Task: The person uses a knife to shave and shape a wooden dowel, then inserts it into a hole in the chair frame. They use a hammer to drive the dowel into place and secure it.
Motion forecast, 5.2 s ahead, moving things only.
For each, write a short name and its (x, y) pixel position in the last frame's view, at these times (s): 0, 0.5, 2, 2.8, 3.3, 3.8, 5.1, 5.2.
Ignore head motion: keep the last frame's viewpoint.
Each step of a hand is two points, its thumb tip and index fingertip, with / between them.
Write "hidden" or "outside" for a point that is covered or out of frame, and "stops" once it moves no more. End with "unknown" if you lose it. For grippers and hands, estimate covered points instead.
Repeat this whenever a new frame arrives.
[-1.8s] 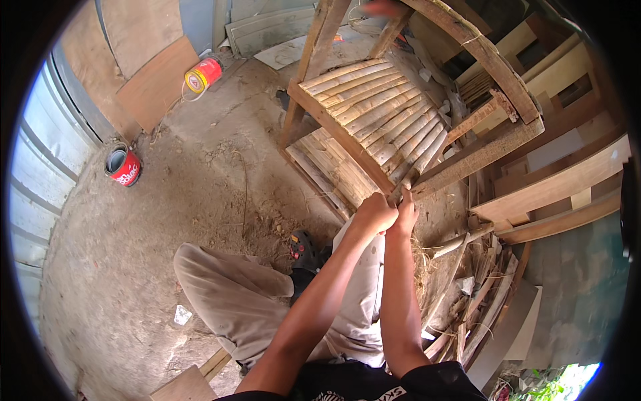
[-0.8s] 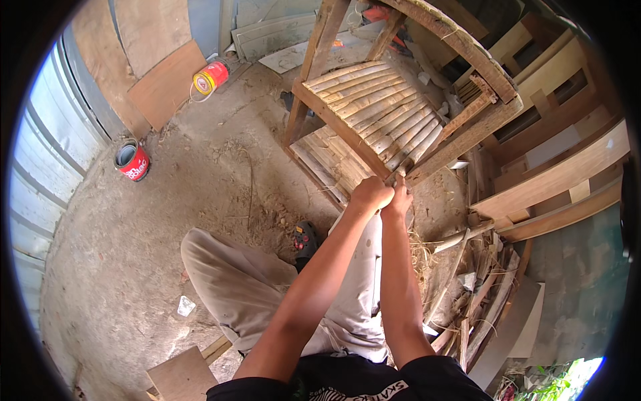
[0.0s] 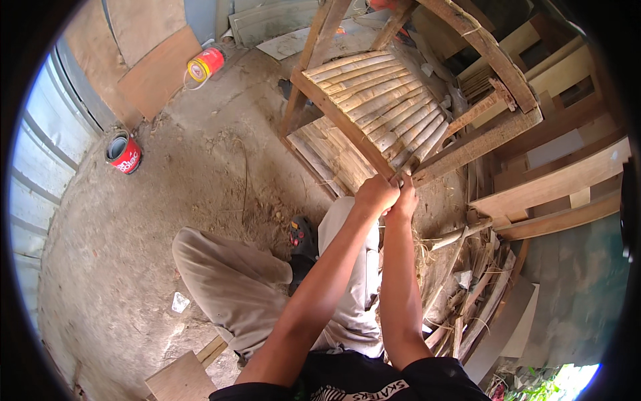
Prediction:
wooden chair frame with bamboo slats: (386, 105) (386, 105) (386, 105) (386, 105) (386, 105) (386, 105) (376, 95) (376, 95)
left hand: (396, 180)/(389, 201) (397, 189)/(390, 209) (393, 198)/(394, 201) (399, 176)/(391, 198) (398, 181)/(391, 200) (396, 183)/(386, 205) (474, 150)/(465, 124) (476, 151)/(466, 126)
right hand: (410, 170)/(395, 176) (412, 176)/(397, 179) (414, 164)/(403, 164) (414, 169)/(396, 175) (412, 173)/(397, 180) (407, 175)/(394, 183) (481, 110)/(483, 123) (478, 107)/(481, 119)

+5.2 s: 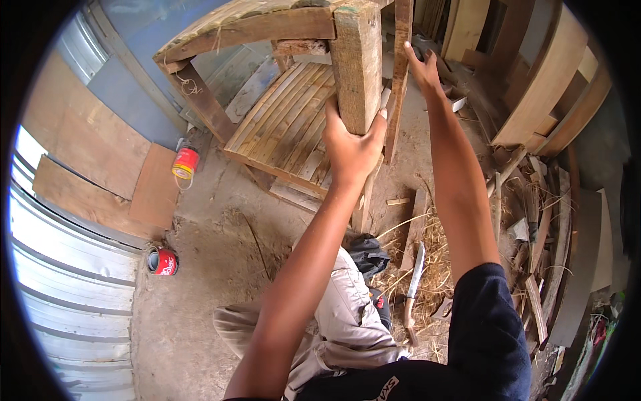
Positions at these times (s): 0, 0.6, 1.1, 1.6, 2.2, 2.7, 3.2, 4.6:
wooden chair frame with bamboo slats: (306, 110) (304, 110) (309, 110) (293, 122) (293, 123) (297, 127) stops
left hand: (385, 112)/(354, 94) (388, 106)/(363, 87) (358, 109)/(335, 93) (198, 136)/(195, 139) (175, 143)/(192, 144) (315, 195)/(287, 168) (353, 191)/(338, 169) (349, 193)/(337, 173)
right hand: (403, 45)/(423, 52) (394, 55)/(410, 51) (396, 60)/(420, 57) (359, 114)/(396, 103) (347, 133)/(366, 113) (399, 160)/(394, 163) (365, 162)/(369, 174) (371, 166)/(369, 175)

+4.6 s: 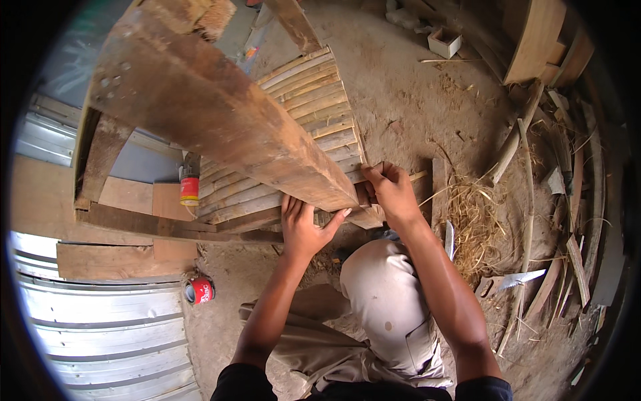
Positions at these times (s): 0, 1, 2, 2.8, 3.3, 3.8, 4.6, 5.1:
loose bamboo slat: (280, 200) (296, 185) (278, 192) (280, 194) (278, 198) (279, 196) (278, 200) (283, 194)
left hand: (346, 210)/(324, 190) (312, 204)/(304, 180) (305, 193)/(300, 179) (312, 186)/(311, 178) (313, 190)/(316, 183) (317, 187)/(321, 183) (321, 194)/(321, 185) (300, 203)/(300, 193)
right hand: (365, 168)/(365, 180) (391, 149)/(390, 136) (365, 158)/(375, 168) (382, 153)/(377, 164) (365, 165)/(370, 175) (369, 159)/(374, 167) (360, 168)/(370, 174) (353, 177)/(360, 185)

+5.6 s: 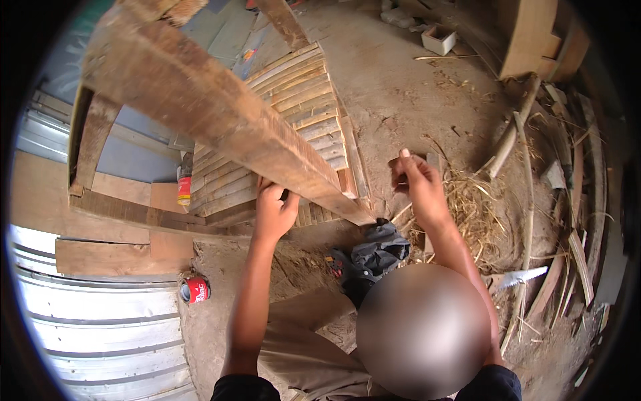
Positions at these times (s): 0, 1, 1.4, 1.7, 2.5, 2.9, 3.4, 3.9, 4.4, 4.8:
left hand: (297, 188)/(296, 175) (359, 294)/(358, 278) (363, 284)/(360, 271) (358, 281)/(356, 269) (350, 275)/(350, 262) (307, 235)/(305, 218) (262, 154)/(282, 133) (275, 143)/(289, 131) (318, 139)/(312, 122) (318, 138)/(323, 126)
right hand: (401, 151)/(394, 171) (418, 268)/(419, 268) (389, 242)/(387, 237) (387, 239)/(388, 240) (389, 242)/(393, 239) (393, 227)/(395, 224) (350, 145)/(350, 140) (345, 153)/(341, 145) (344, 153)/(338, 146) (344, 155)/(336, 148)

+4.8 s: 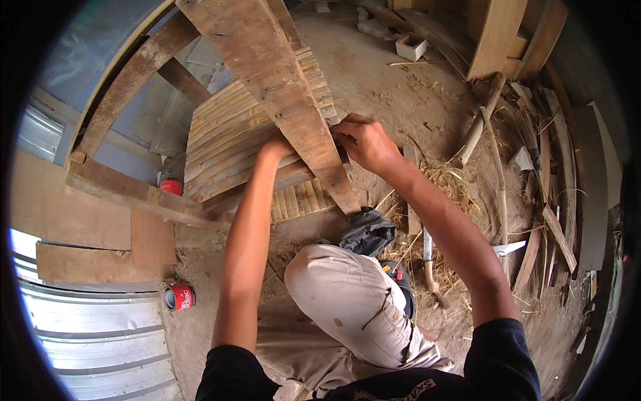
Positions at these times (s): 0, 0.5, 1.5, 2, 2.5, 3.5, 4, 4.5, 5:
long knife with wooden handle: (428, 251) (428, 251) (431, 235) (433, 243) (438, 247) stops
claw hammer with wooden handle: (441, 298) (441, 298) (441, 298) (441, 298) (438, 273) (407, 160) (363, 130) (364, 130) (375, 133)
left hand: (309, 131)/(312, 121) (315, 131)/(318, 126) (323, 142)/(325, 137) (322, 139)/(322, 133) (318, 139)/(321, 134) (328, 142)/(332, 139) (322, 133)/(330, 129) (320, 128)/(330, 121) (318, 129)/(331, 124)
right hand: (341, 137)/(334, 130) (345, 144)/(336, 134) (420, 255)/(433, 247) (423, 279)/(431, 274) (425, 283)/(437, 271) (401, 195)/(406, 163) (377, 166)/(375, 134) (375, 169)/(373, 137) (379, 166)/(379, 137)

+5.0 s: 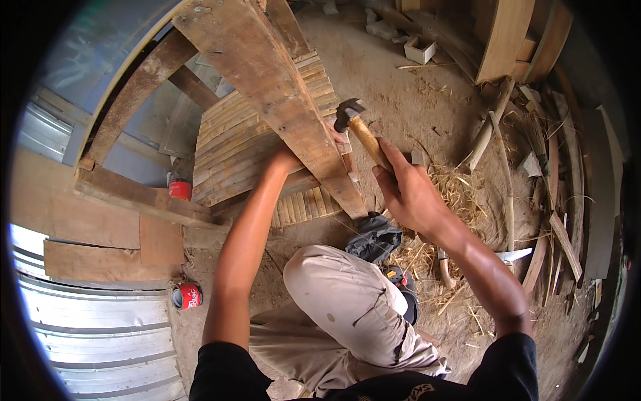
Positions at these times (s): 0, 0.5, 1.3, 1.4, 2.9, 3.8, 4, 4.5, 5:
claw hammer with wooden handle: (373, 147) (370, 151) (361, 147) (360, 146) (364, 161) (371, 149) (360, 124) (346, 127) (350, 127)
left hand: (324, 135)/(338, 130) (313, 148)/(306, 128) (316, 149)/(306, 126) (315, 149)/(306, 126) (310, 175)/(297, 153) stops
right hand: (382, 175)/(384, 146) (382, 178)/(382, 148) (381, 178)/(379, 142) (381, 177)/(379, 140) (376, 181)/(381, 157) (372, 168)/(381, 155) (349, 142)/(359, 128) stops

